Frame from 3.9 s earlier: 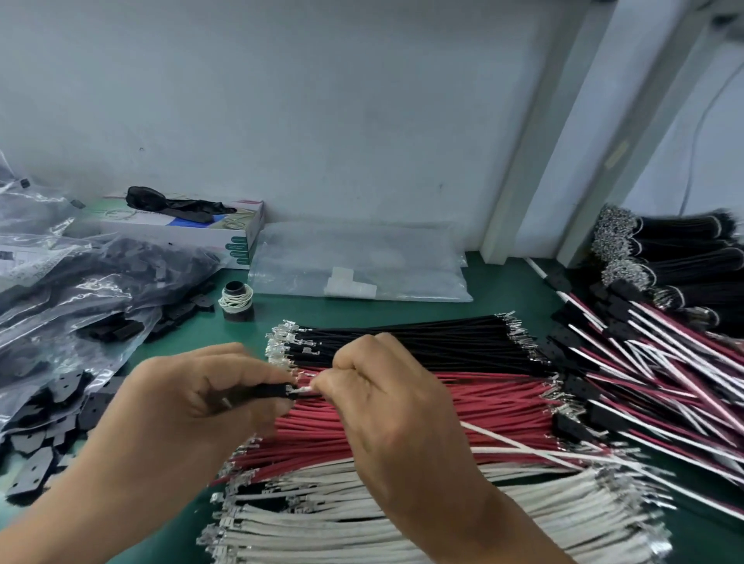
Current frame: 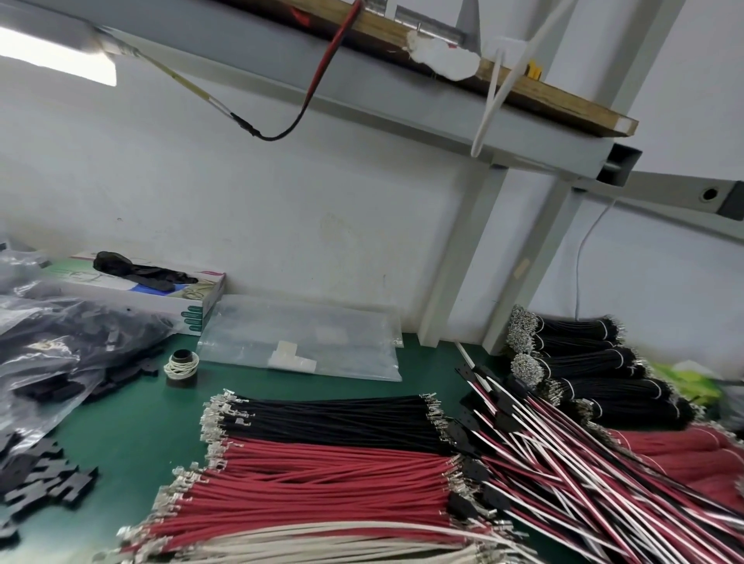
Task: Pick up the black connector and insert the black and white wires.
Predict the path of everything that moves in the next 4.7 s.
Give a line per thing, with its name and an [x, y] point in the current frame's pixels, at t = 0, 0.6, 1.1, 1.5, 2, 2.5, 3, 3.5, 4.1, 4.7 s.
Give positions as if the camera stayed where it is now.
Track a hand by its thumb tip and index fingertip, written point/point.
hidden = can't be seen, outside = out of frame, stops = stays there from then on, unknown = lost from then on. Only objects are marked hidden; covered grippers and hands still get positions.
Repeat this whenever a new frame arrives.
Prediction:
black connector housing: hidden hidden hidden hidden hidden hidden [93, 479] [172, 415] [157, 415] [197, 448]
black wire: hidden hidden hidden hidden hidden hidden hidden hidden [371, 386] [373, 466]

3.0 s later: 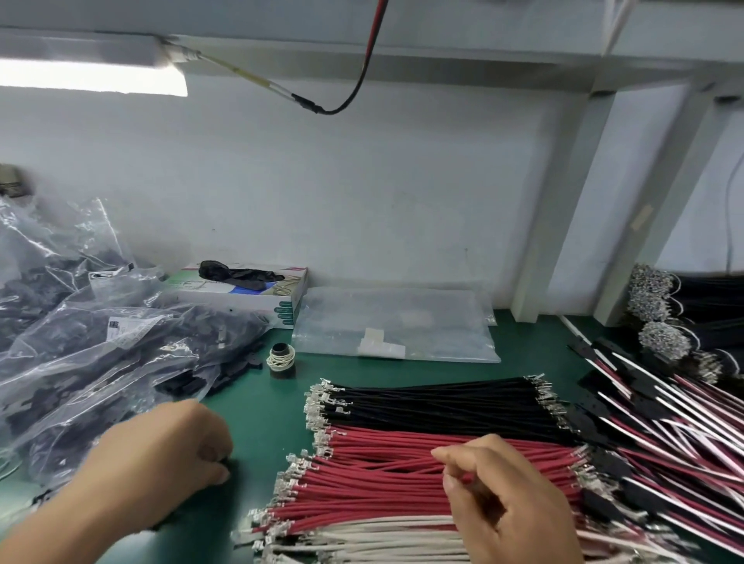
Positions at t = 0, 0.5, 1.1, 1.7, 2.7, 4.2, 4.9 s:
black connector housing: [223, 463] [279, 405] [267, 406] [305, 438] [307, 439] [293, 412] [307, 437]
black wire: hidden hidden [472, 370] [489, 460] [478, 467] [347, 423] hidden
red wire: hidden hidden hidden hidden hidden [345, 425] [334, 437]
left hand: [235, 467]/[242, 433] [275, 425]/[292, 388] [277, 421]/[286, 393] [319, 457]/[320, 431] [319, 457]/[323, 429] [282, 413]/[299, 403] [302, 434]/[311, 424]
right hand: [448, 483]/[429, 469] [370, 376]/[364, 364] [373, 338]/[361, 337] [371, 431]/[361, 418] [352, 437]/[348, 426] [358, 424]/[352, 422] [347, 437]/[343, 446]

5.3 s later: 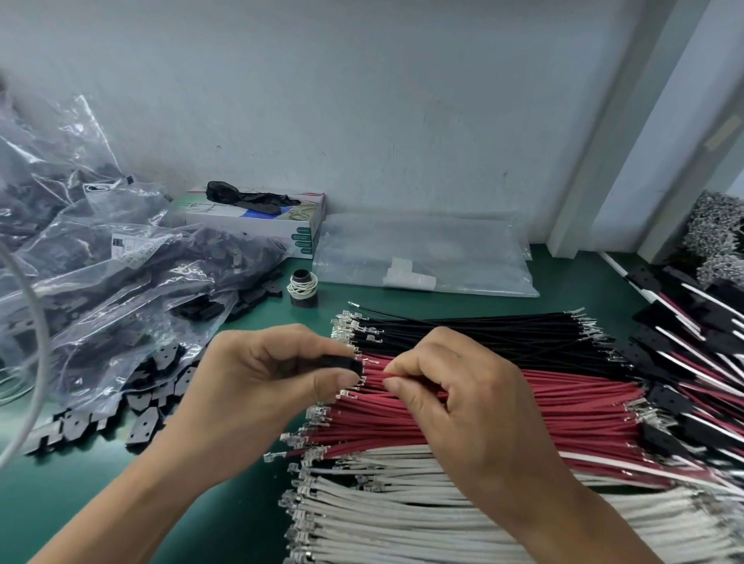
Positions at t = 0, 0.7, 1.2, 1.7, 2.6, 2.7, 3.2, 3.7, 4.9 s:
black connector housing: [337, 365] [338, 364] [327, 354] [329, 358] [324, 371] [322, 372] [324, 373] [338, 389] [723, 294]
red wire: [377, 373] [488, 388] [470, 379] hidden hidden hidden hidden hidden hidden
white wire: hidden hidden [461, 441] [529, 398] [553, 418] [548, 416] [548, 413] [535, 422] outside
left hand: [349, 387]/[352, 358] [352, 384]/[354, 359] [341, 375]/[343, 347] [341, 384]/[343, 350] [347, 392]/[349, 369] [343, 392]/[345, 371] [342, 402]/[345, 375] [358, 405]/[360, 389] [228, 369]/[217, 365]
right hand: [387, 375]/[387, 380] [353, 513]/[347, 455] [393, 415]/[379, 411] [433, 366]/[427, 366] [406, 370]/[405, 375] [402, 371]/[400, 377] [404, 367]/[403, 371] [387, 384]/[393, 398] outside

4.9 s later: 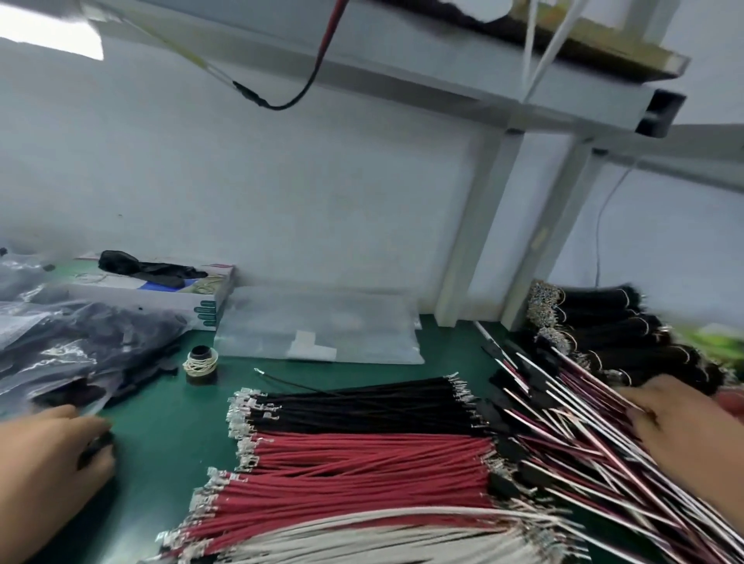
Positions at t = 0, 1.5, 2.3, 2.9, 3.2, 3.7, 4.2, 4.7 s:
black connector housing: [99, 443] [208, 441] [224, 452] [233, 474] [228, 468] [231, 469] [213, 436] [204, 428]
black wire: hidden [397, 492] [407, 501] [378, 480] [387, 464] [371, 445] [358, 429] [350, 427]
black wire: hidden hidden hidden [353, 456] [357, 424] [361, 382] hidden hidden
left hand: [100, 461]/[85, 456] [229, 456]/[234, 430] [239, 475]/[244, 448] [255, 487]/[255, 464] [250, 481]/[249, 459] [250, 484]/[252, 456] [224, 447]/[233, 416] [200, 438]/[218, 411]
right hand: [643, 418]/[618, 405] [281, 425]/[277, 424] [274, 438]/[276, 439] [329, 442]/[361, 439] [345, 423]/[352, 433] [342, 372]/[343, 376] [258, 475]/[259, 459] [278, 466]/[277, 471]

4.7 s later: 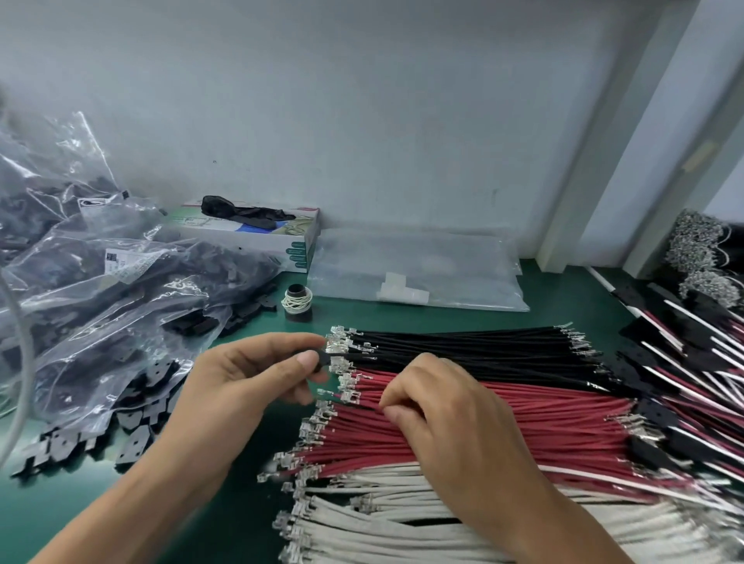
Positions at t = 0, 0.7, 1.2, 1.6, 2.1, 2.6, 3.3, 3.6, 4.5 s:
black connector housing: [312, 359] [328, 373] [342, 391] [338, 393] [329, 383] [332, 390] [339, 396] [345, 414] [300, 353]
black wire: [465, 370] [384, 366] hidden hidden hidden hidden hidden hidden hidden
red wire: [374, 406] [373, 378] [366, 392] [373, 401] [391, 396] hidden hidden hidden [422, 388]
white wire: hidden hidden hidden hidden hidden [533, 475] [555, 471] [542, 478] [493, 411]
left hand: [310, 368]/[323, 344] [315, 369]/[338, 365] [341, 390]/[346, 378] [355, 415]/[361, 392] [358, 398]/[350, 386] [350, 409]/[356, 381] [356, 428]/[359, 392] [376, 431]/[376, 411] [311, 382]/[312, 351]
right hand: [384, 403]/[384, 408] [395, 378]/[384, 370] [381, 389]/[369, 389] [385, 397]/[387, 401] [396, 434]/[401, 440] [386, 449]/[402, 447] [402, 401]/[396, 397] [383, 406]/[380, 407] [406, 395]/[410, 366]

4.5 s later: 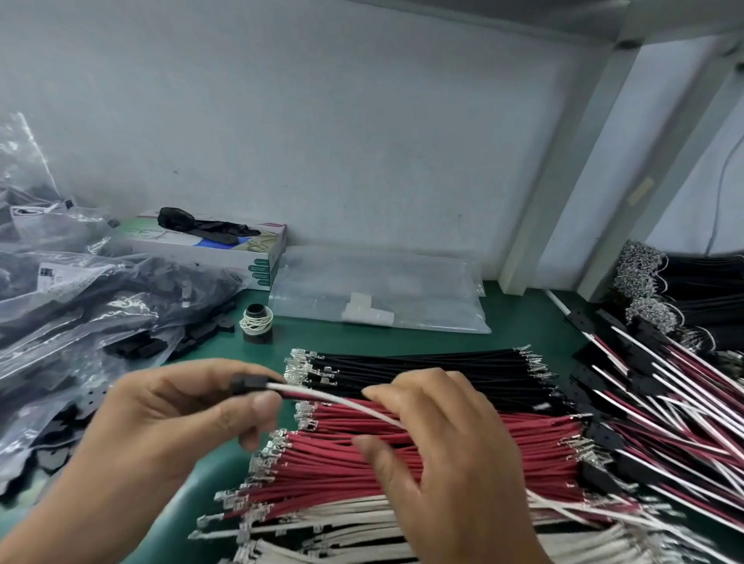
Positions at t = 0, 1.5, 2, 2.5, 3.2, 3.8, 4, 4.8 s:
black connector housing: hidden hidden [190, 393] [240, 383] [277, 410] [275, 423] [270, 418] [284, 429]
black wire: hidden hidden [418, 364] [433, 321] [446, 411] [462, 426] [461, 432] [465, 432]

